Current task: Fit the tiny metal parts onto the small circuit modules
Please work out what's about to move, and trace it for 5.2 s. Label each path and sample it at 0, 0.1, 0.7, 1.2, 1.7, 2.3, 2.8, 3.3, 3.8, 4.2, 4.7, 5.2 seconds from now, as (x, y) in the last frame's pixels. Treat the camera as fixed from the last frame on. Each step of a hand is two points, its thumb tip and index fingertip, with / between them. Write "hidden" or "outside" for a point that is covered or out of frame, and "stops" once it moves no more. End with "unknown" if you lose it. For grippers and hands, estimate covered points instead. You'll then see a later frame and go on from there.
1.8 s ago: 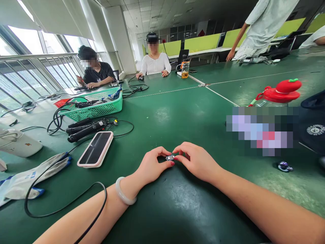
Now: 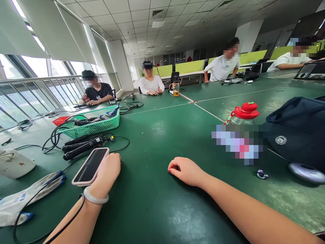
small blue circuit module: hidden hidden hidden (163, 167) (159, 166) (155, 164) (161, 167) (161, 168) (160, 170) (160, 171) (161, 173) (153, 163)
right hand: (171, 169)/(171, 173) (171, 169)/(171, 173) (170, 168)/(171, 172) (161, 174)/(163, 170) (165, 170)/(166, 173) (165, 167)/(162, 170) (163, 165)/(166, 172) (162, 167)/(166, 172) (161, 170)/(165, 173) (161, 172)/(164, 174) (164, 173)/(163, 175) (170, 170)/(165, 165)

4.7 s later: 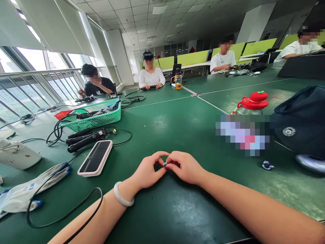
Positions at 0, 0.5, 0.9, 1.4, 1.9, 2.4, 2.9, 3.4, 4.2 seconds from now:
small blue circuit module: (165, 164) (156, 155) (158, 156) (161, 158) (162, 160) (163, 163) (163, 160) stops
left hand: (166, 168)/(170, 156) (158, 156)/(160, 151) (159, 157)/(161, 151) (163, 160)/(165, 154) (163, 164)/(163, 159) (167, 168)/(164, 163) (164, 164)/(163, 159) stops
right hand: (167, 165)/(167, 167) (173, 162)/(168, 157) (171, 163)/(167, 161) (170, 160)/(171, 162) (175, 156)/(175, 160) (166, 161)/(166, 164) (171, 159)/(168, 161) (170, 161)/(168, 163) (174, 156)/(171, 161)

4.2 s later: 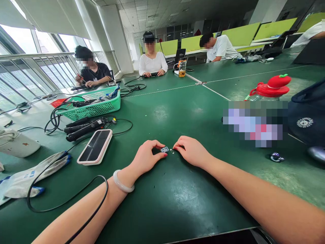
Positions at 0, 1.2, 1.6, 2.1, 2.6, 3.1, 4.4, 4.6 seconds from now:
small blue circuit module: (165, 150) (167, 155) (166, 155) (159, 145) (162, 148) (165, 150) stops
left hand: (166, 154)/(165, 149) (170, 160)/(167, 154) (170, 161)/(167, 154) (160, 148)/(158, 144) (164, 151)/(163, 147) (168, 155)/(164, 150) (167, 156)/(164, 152) (167, 154)/(166, 149)
right hand: (177, 147)/(173, 151) (171, 152)/(170, 156) (170, 153)/(169, 157) (167, 160)/(161, 155) (171, 152)/(170, 156) (172, 146)/(169, 150) (171, 150)/(168, 150) (175, 149)/(169, 144)

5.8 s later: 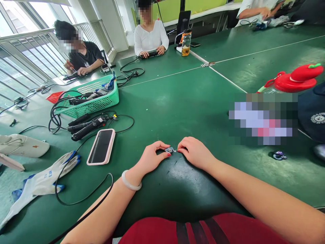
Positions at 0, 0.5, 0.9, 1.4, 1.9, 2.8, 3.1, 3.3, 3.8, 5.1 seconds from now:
small blue circuit module: (169, 150) (170, 152) (170, 153) (169, 150) (165, 151) hidden hidden hidden (161, 137) (159, 141)
tiny silver metal strip: (175, 150) hidden hidden hidden hidden hidden hidden hidden (168, 145) (168, 145)
left hand: (170, 154)/(170, 148) (172, 157)/(170, 150) (172, 157)/(170, 150) (169, 152)/(171, 147) (167, 151)/(170, 147) (125, 140)/(128, 137) (126, 136)/(129, 133) (128, 135)/(133, 131) (163, 139)/(169, 134) (163, 123)/(182, 115)
right hand: (179, 148)/(180, 152) (175, 149)/(174, 152) (174, 150)/(173, 153) (171, 153)/(173, 151) (167, 156)/(172, 154) (189, 121)/(195, 133) (192, 116)/(198, 130) (196, 115)/(198, 128) (196, 115)/(199, 128) (165, 126)/(162, 127)

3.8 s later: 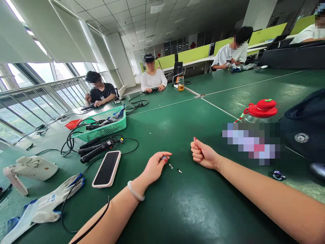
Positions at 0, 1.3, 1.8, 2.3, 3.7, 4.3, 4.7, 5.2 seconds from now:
left hand: (166, 159)/(171, 155) (166, 145)/(181, 137) (165, 139)/(175, 134) (166, 138)/(175, 131) (166, 136)/(174, 127) (166, 136)/(173, 127) (164, 137)/(174, 130) (165, 141)/(176, 132)
right hand: (193, 137)/(198, 149) (168, 147)/(165, 149) (164, 143)/(160, 145) (166, 142)/(162, 141) (167, 138)/(163, 134) (167, 139)/(165, 137) (169, 142)/(164, 139) (169, 149)/(164, 142)

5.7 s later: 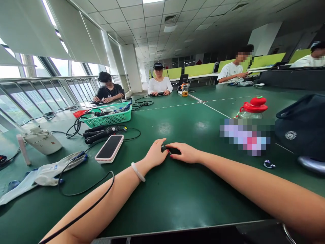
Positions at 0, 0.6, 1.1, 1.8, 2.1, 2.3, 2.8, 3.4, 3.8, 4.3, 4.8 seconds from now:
small blue circuit module: (163, 148) (164, 148) (164, 149) (166, 149) (166, 148) (167, 150) (170, 151) (171, 151) (172, 152) (171, 154) (168, 151)
left hand: (167, 150)/(167, 139) (164, 146)/(168, 142) (166, 149)/(169, 145) (165, 146)/(169, 145) (165, 146)/(169, 144) (167, 147)/(169, 145) (172, 149)/(172, 148) (173, 153)/(172, 147) (172, 153)/(172, 148) (172, 154)/(173, 145) (169, 150)/(170, 146)
right hand: (171, 156)/(164, 147) (171, 153)/(165, 151) (173, 149)/(173, 153) (177, 148)/(174, 148) (179, 154)/(179, 153) (176, 152)/(178, 152) (173, 150)/(173, 152) (173, 148)/(174, 151) (173, 147)/(174, 150) (172, 150)/(174, 153) (175, 151)/(174, 153)

